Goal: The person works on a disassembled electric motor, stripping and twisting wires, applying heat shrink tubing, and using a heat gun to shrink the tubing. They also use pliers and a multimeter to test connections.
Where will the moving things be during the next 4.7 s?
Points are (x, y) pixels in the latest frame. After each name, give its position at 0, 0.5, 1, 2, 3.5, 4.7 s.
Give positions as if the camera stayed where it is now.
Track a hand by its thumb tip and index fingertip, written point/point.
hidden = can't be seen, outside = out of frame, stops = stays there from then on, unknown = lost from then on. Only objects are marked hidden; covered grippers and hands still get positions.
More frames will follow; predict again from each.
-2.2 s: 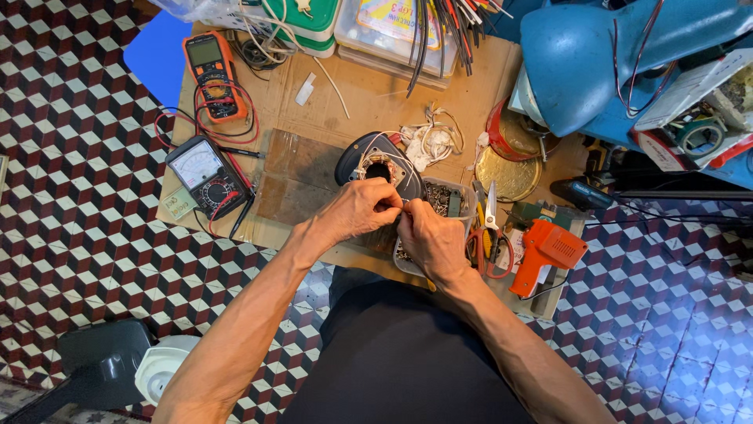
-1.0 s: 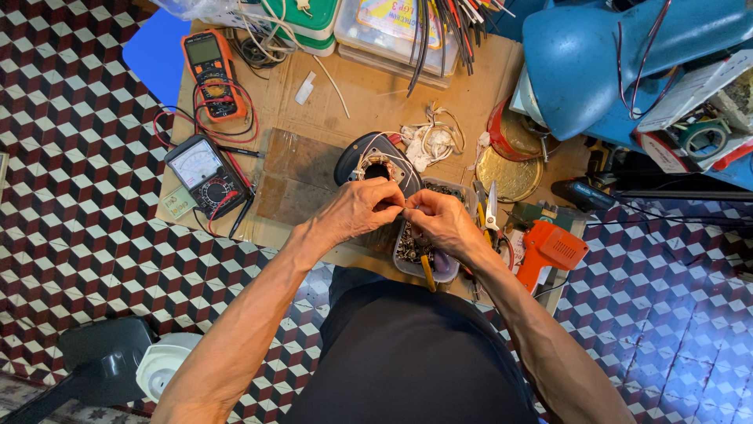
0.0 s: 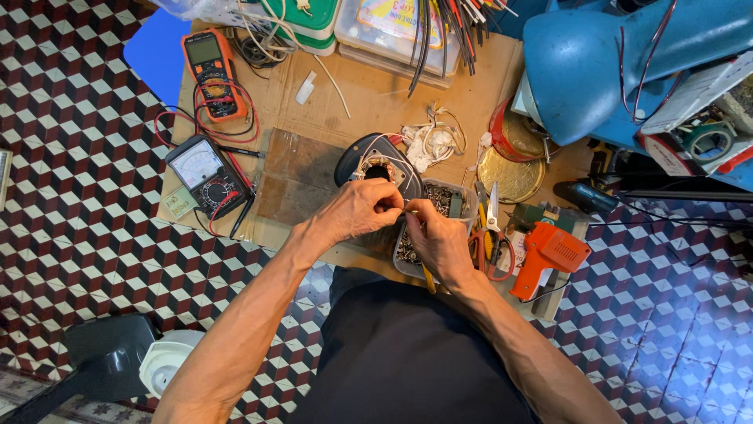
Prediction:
orange soldering gun: (553, 250) (553, 250) (536, 236) outside outside (557, 267)
blue spool of solder wire: hidden hidden hidden (387, 200) (387, 200) (335, 192)
white motor lead wires: (407, 208) (426, 212) (405, 201) (430, 189) (414, 193) (414, 193)
left hand: (397, 211)/(394, 204) (399, 212)/(396, 198) (383, 201)/(375, 197) (460, 183)/(461, 178) (372, 196)/(384, 212) (354, 194)/(324, 179)
right hand: (408, 217)/(412, 208) (504, 243)/(516, 229) (521, 255)/(524, 262) outside/(731, 131) outside (517, 268)/(531, 250)

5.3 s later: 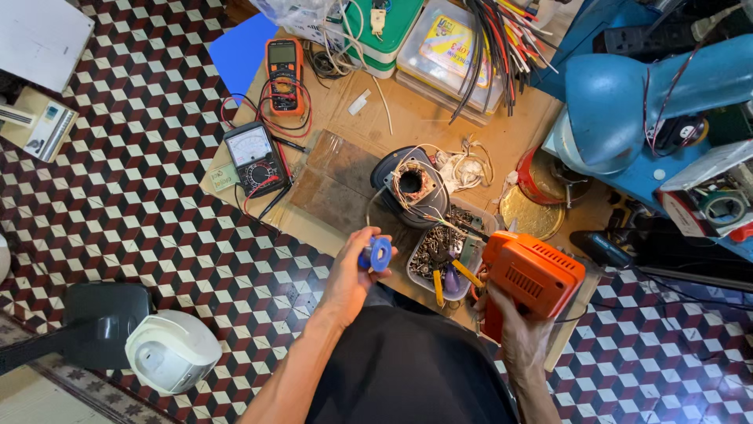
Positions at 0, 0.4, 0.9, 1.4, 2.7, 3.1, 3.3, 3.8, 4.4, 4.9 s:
orange soldering gun: (529, 277) (518, 271) (516, 263) (514, 258) (507, 260) stops
blue spool of solder wire: (378, 254) (395, 272) (396, 281) (399, 274) (409, 284) stops
left hand: (362, 235)/(376, 232) (392, 235)/(401, 240) (395, 234)/(404, 242) (394, 229)/(405, 226) (419, 243)/(419, 256) stops
right hand: (493, 286)/(501, 270) (482, 282)/(485, 271) (480, 276)/(478, 268) (481, 272)/(480, 262) (475, 271)/(474, 266) stops

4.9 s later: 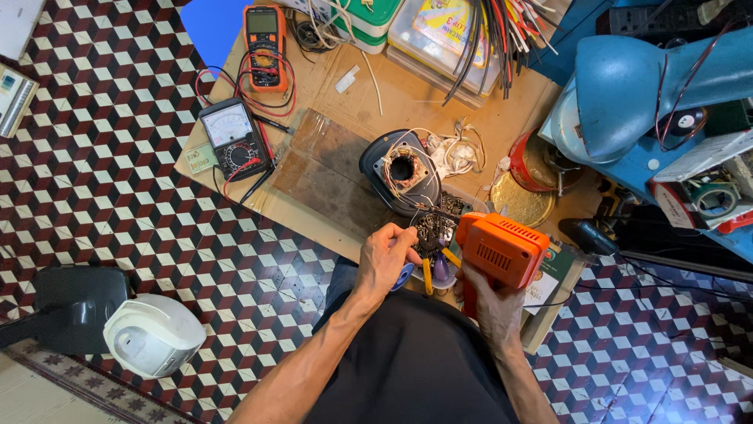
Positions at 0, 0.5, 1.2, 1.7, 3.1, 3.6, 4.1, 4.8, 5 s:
blue spool of solder wire: (402, 276) (403, 275) (403, 274) (403, 273) (391, 273) (384, 276) (381, 276) (392, 261) (396, 255)
left hand: (415, 231)/(413, 243) (415, 229)/(414, 242) (414, 228)/(415, 241) (416, 227)/(415, 240) (400, 225)/(403, 238) (391, 230)/(396, 241) (384, 231)/(390, 242) (397, 216)/(406, 215) (403, 208)/(410, 206)

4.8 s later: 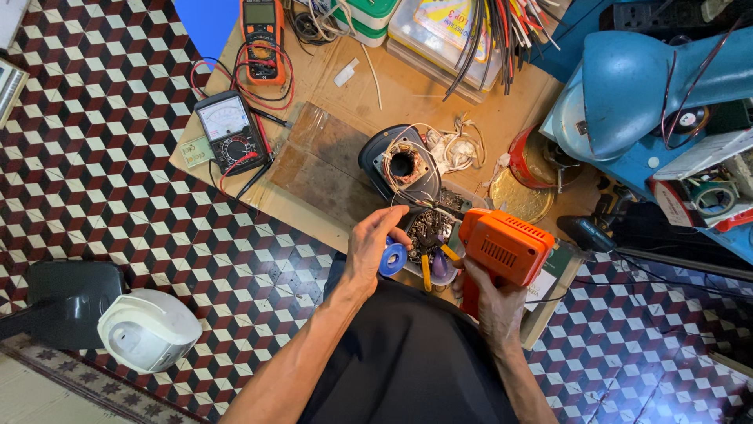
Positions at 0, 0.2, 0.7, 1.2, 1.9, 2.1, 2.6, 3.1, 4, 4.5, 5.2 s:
left hand: (397, 213)/(405, 212) (403, 205)/(410, 202) (402, 204)/(410, 201) (402, 199)/(412, 196) (403, 199)/(412, 197) (403, 198)/(413, 198) (402, 198)/(413, 198) (402, 198)/(412, 197) stops

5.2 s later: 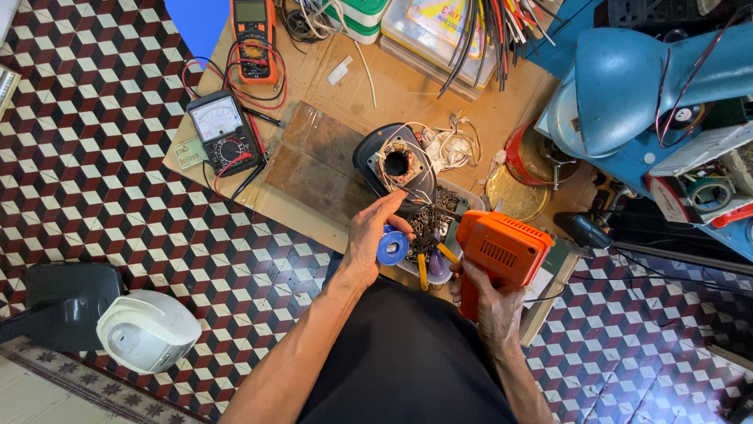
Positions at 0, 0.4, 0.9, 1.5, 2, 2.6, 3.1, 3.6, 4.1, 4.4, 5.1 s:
orange soldering gun: (504, 252) (497, 249) (509, 231) (514, 222) (595, 259) (573, 277) (566, 269) (533, 250) stops
blue spool of solder wire: (392, 247) (392, 247) (389, 250) (390, 248) (361, 253) (360, 260) (342, 226) (323, 166) hidden hidden hidden
white motor lead wires: (426, 204) (427, 203) (431, 206) (432, 208) (424, 199) (424, 199) (424, 199) (424, 199) (406, 196) stops
left hand: (396, 200)/(405, 191) (397, 200)/(405, 191) (395, 204)/(402, 196) (396, 199)/(404, 195) (369, 206)/(382, 209) (363, 224)/(374, 230) (348, 208)/(340, 196) (337, 168)/(325, 141) (366, 186)/(380, 163) (376, 173)/(383, 168) (379, 168)/(383, 162)
right hand: (469, 263)/(468, 252) (465, 262)/(469, 245) (482, 245)/(480, 237) (493, 238)/(485, 234) (553, 264)/(536, 253) (551, 269)/(531, 268) (539, 271)/(538, 280) (420, 261)/(424, 258) (417, 200)/(409, 190) (410, 197)/(405, 197) (400, 198)/(397, 197)

